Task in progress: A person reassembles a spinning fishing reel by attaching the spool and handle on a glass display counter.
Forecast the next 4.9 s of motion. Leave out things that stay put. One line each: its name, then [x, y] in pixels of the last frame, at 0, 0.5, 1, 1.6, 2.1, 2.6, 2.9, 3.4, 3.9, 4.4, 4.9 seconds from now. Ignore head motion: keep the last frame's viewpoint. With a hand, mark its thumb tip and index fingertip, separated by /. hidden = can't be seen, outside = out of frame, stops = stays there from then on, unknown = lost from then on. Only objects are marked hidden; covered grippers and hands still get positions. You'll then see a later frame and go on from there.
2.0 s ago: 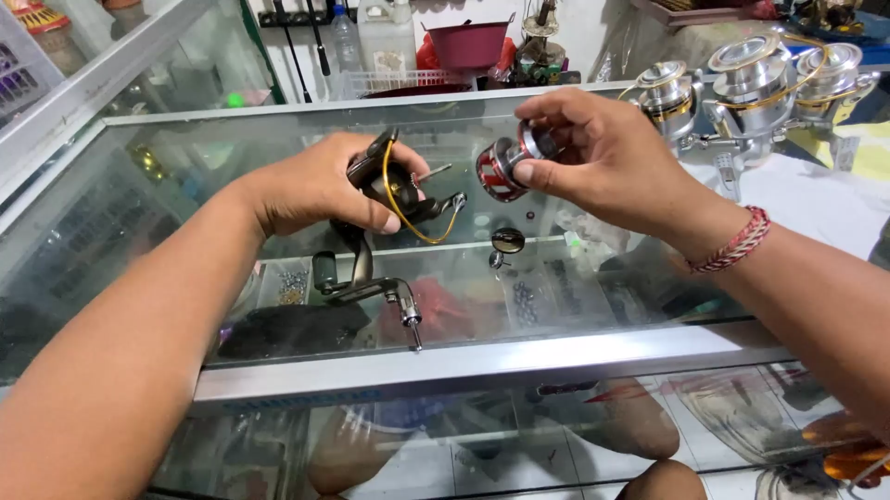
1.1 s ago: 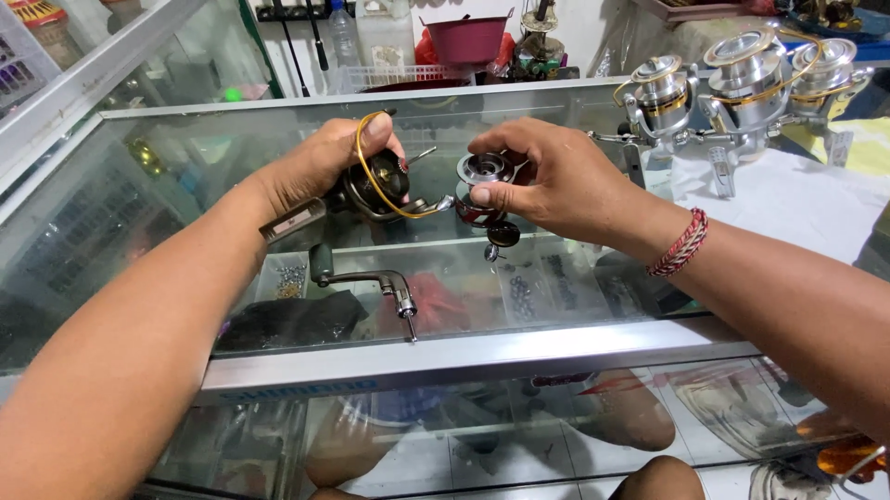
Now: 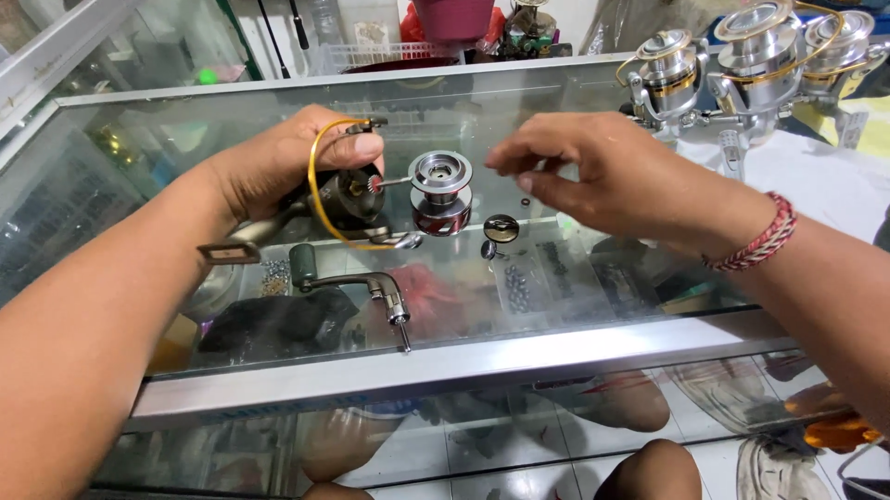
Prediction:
dark spinning reel body with gold bail: [348, 199] [348, 206] [369, 212] [378, 215] [375, 213] [396, 230] [401, 233] [393, 223] [380, 217] stops
silver and red spool: [441, 192] [435, 191] [460, 150] stops
small silver toothed washer: [375, 185] [378, 198] [401, 203] [412, 205] [410, 200] hidden hidden hidden hidden hidden [456, 230]
left hand: [380, 148]/[375, 184] [386, 164]/[404, 188] [406, 166]/[400, 198] [420, 172]/[389, 199] [412, 158]/[394, 199] [443, 174]/[390, 198] [445, 175]/[398, 201] [435, 169]/[385, 201] [420, 160]/[389, 200] stops
right hand: [520, 186]/[491, 169] [495, 190]/[425, 186] [546, 195]/[522, 190] [484, 192]/[473, 192] [472, 177]/[457, 174] [446, 236]/[438, 208] [441, 226]/[442, 213] [454, 215]/[457, 212] [469, 200]/[471, 199] [463, 230]/[454, 217] [478, 202]/[468, 198]

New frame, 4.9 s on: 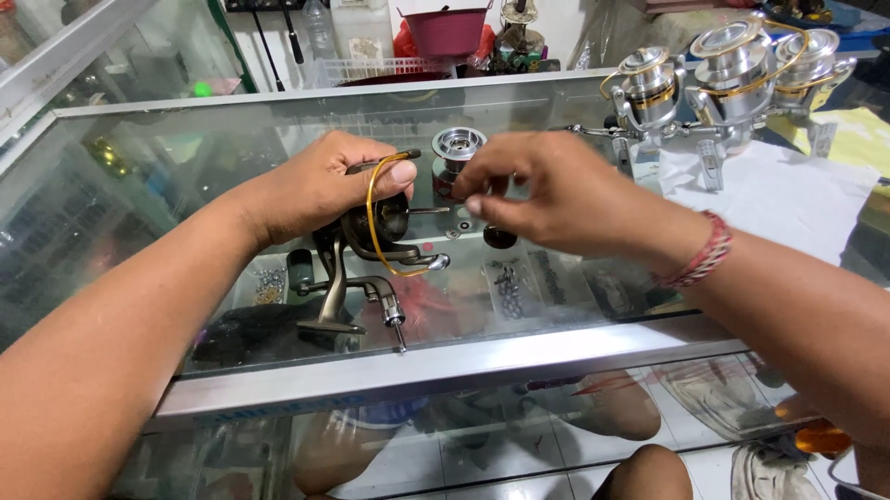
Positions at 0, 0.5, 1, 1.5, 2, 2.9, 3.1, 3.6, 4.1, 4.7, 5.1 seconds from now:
dark spinning reel body with gold bail: [374, 222] [373, 220] [379, 223] [379, 223] [386, 221] [368, 193] [382, 196] [429, 178] [405, 261] [386, 287] [366, 254]
crumpled white tissue: [604, 197] [604, 197] [604, 197] [563, 179] [515, 158] [591, 158] [594, 164] [605, 187] [627, 233] stops
left hand: [418, 171]/[386, 212] [408, 169]/[397, 207] [413, 167]/[397, 207] [413, 161]/[389, 205] [413, 143]/[371, 185] [374, 103]/[344, 162] [380, 103]/[372, 167] [390, 101]/[419, 133] [459, 305]/[392, 206] [451, 313]/[387, 231] [425, 299]/[355, 205]
right hand: [473, 207]/[464, 204] [526, 316]/[488, 326] outside [580, 258]/[544, 248] [507, 191]/[492, 158] [571, 174]/[563, 175] [538, 201]/[519, 178] [501, 198]/[487, 180] [539, 378]/[539, 320] [539, 341]/[518, 331] [544, 224]/[530, 175]

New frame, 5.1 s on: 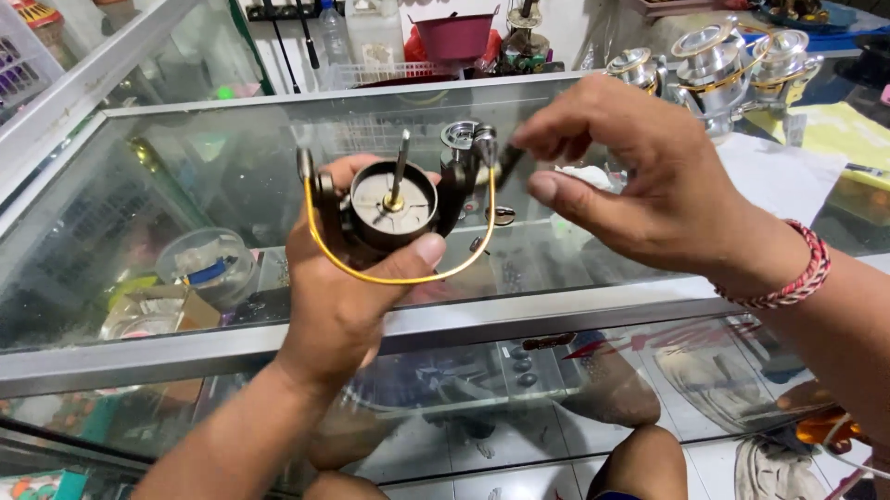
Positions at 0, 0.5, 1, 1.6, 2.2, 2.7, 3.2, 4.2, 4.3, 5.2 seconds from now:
dark spinning reel body with gold bail: [392, 208] [394, 157] [473, 57] [465, 88] [449, 112] [442, 128] [444, 126] [450, 114] [452, 117] [445, 124]
reel crank handle with dark knob: [376, 252] [376, 252] [376, 252] [376, 252] [370, 210] [367, 195] stops
left hand: [438, 242]/[384, 172] [423, 212]/[415, 145] [435, 153]/[435, 130] [407, 243]/[435, 218] [390, 218]/[388, 213] [391, 199]/[378, 192] [396, 195]/[379, 188] stops
right hand: [529, 182]/[518, 146] [537, 220]/[502, 180] [569, 129]/[559, 128] [553, 157]/[544, 162] [532, 172]/[521, 179] [526, 188]/[515, 197] [528, 188]/[516, 198] [540, 185]/[529, 191] [540, 187]/[531, 193] [528, 196]/[517, 205]

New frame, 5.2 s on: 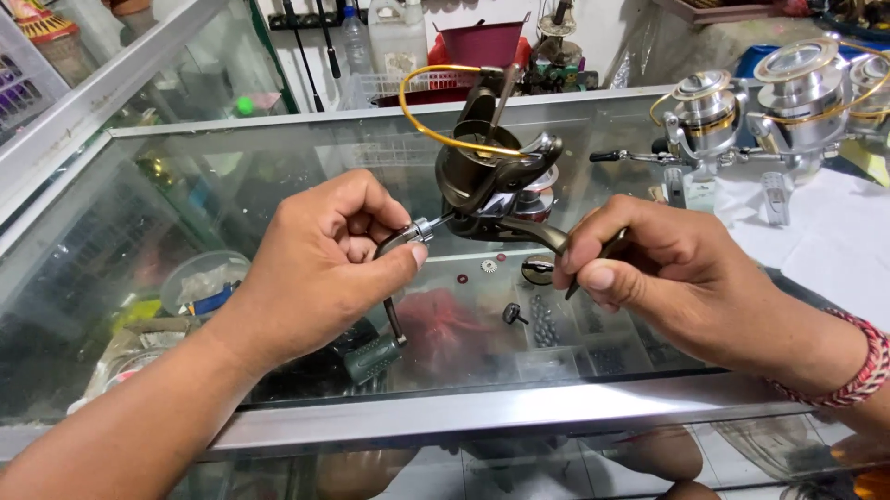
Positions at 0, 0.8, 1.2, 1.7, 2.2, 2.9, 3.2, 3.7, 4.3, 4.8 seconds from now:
dark spinning reel body with gold bail: [480, 172] [483, 187] [499, 195] [476, 182] [468, 196] [466, 213] [471, 214] [474, 214] [485, 207] [470, 227]
reel crank handle with dark knob: [384, 250] [384, 257] [391, 259] [366, 253] [375, 277] [372, 297] [375, 296] [384, 298] [391, 287] [402, 289]
left hand: [419, 251]/[397, 242] [422, 254]/[398, 249] [429, 261]/[408, 252] [410, 247]/[392, 240] [416, 273]/[394, 272] [416, 294]/[393, 291] [414, 291]/[389, 289] [425, 291]/[393, 295] [430, 283]/[401, 282] [436, 295]/[414, 280]
right hand: [586, 270]/[568, 275] [577, 314]/[558, 310] [580, 341]/[562, 340] [601, 276]/[587, 287] [606, 282]/[592, 295] [612, 291]/[603, 309] [606, 312]/[595, 322] [610, 297]/[595, 315] [605, 315]/[589, 327] [592, 348]/[576, 364]

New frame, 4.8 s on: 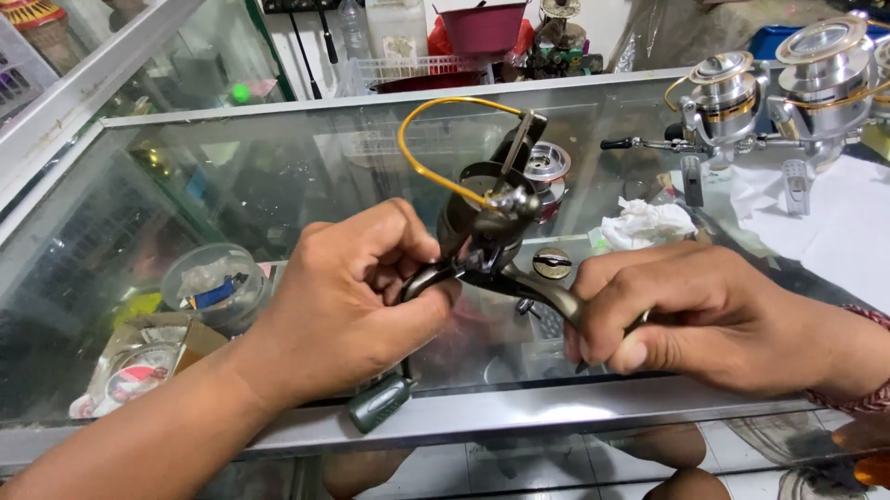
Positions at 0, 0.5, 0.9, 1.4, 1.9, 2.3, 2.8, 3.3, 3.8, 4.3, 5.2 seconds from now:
dark spinning reel body with gold bail: [484, 222] [510, 197] [502, 246] [435, 188] [464, 210] [477, 213] [485, 226] stops
reel crank handle with dark knob: [412, 287] [423, 240] hidden hidden hidden hidden hidden hidden hidden hidden hidden
small handle screw cap: [524, 306] [524, 306] [524, 306] [535, 285] [548, 260] [539, 249] [538, 255] [536, 262] [534, 268] [533, 271] [531, 276]
left hand: [446, 292]/[424, 277] [468, 249]/[447, 244] [562, 291]/[509, 218] [458, 188]/[470, 165] [495, 221]/[479, 208] [512, 222]/[492, 221] [523, 236]/[501, 222] [528, 238]/[502, 220] [531, 241]/[510, 216] [530, 244]/[506, 227] [523, 244]/[506, 215]
right hand: [617, 351]/[597, 366] [579, 364]/[556, 368] [541, 452]/[494, 440] [573, 317]/[496, 324] [545, 280]/[539, 258] [544, 263]/[554, 201] [531, 277]/[547, 194] [536, 270]/[554, 163] [531, 286]/[567, 164] [537, 274]/[555, 151] [531, 309]/[516, 266]

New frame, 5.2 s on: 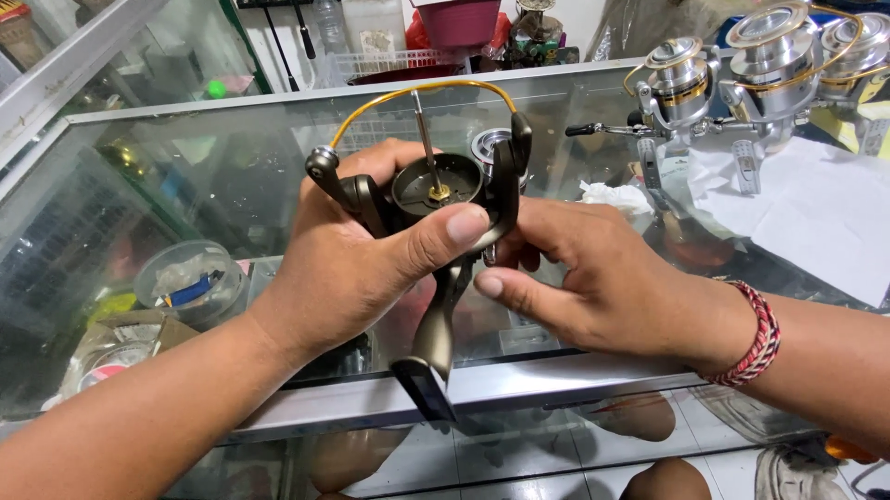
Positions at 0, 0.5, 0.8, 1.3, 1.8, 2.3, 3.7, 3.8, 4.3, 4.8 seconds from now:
dark spinning reel body with gold bail: [438, 200] [424, 191] [432, 193] [431, 194] [429, 195] [424, 188] [426, 194] [428, 195] [430, 197] [447, 213]
small handle screw cap: [489, 253] [483, 238] [486, 243] [483, 244] [482, 247] [475, 240] [468, 245] [470, 249] [469, 253] hidden
left hand: [472, 216]/[460, 192] [462, 202]/[443, 200] [470, 207]/[446, 197] [471, 210]/[449, 190] [470, 206]/[444, 203] [468, 203]/[444, 195] [465, 212]/[434, 190] [468, 213]/[433, 195] [468, 219]/[440, 188] [488, 240]/[467, 197]
right hand: [487, 283]/[473, 242] [490, 266]/[491, 231] [485, 272]/[475, 218] [478, 292]/[493, 294] [484, 267]/[497, 276] [491, 282]/[483, 222] [500, 269]/[499, 226] [490, 331]/[486, 338] [498, 288]/[497, 261] [485, 267]/[501, 154]

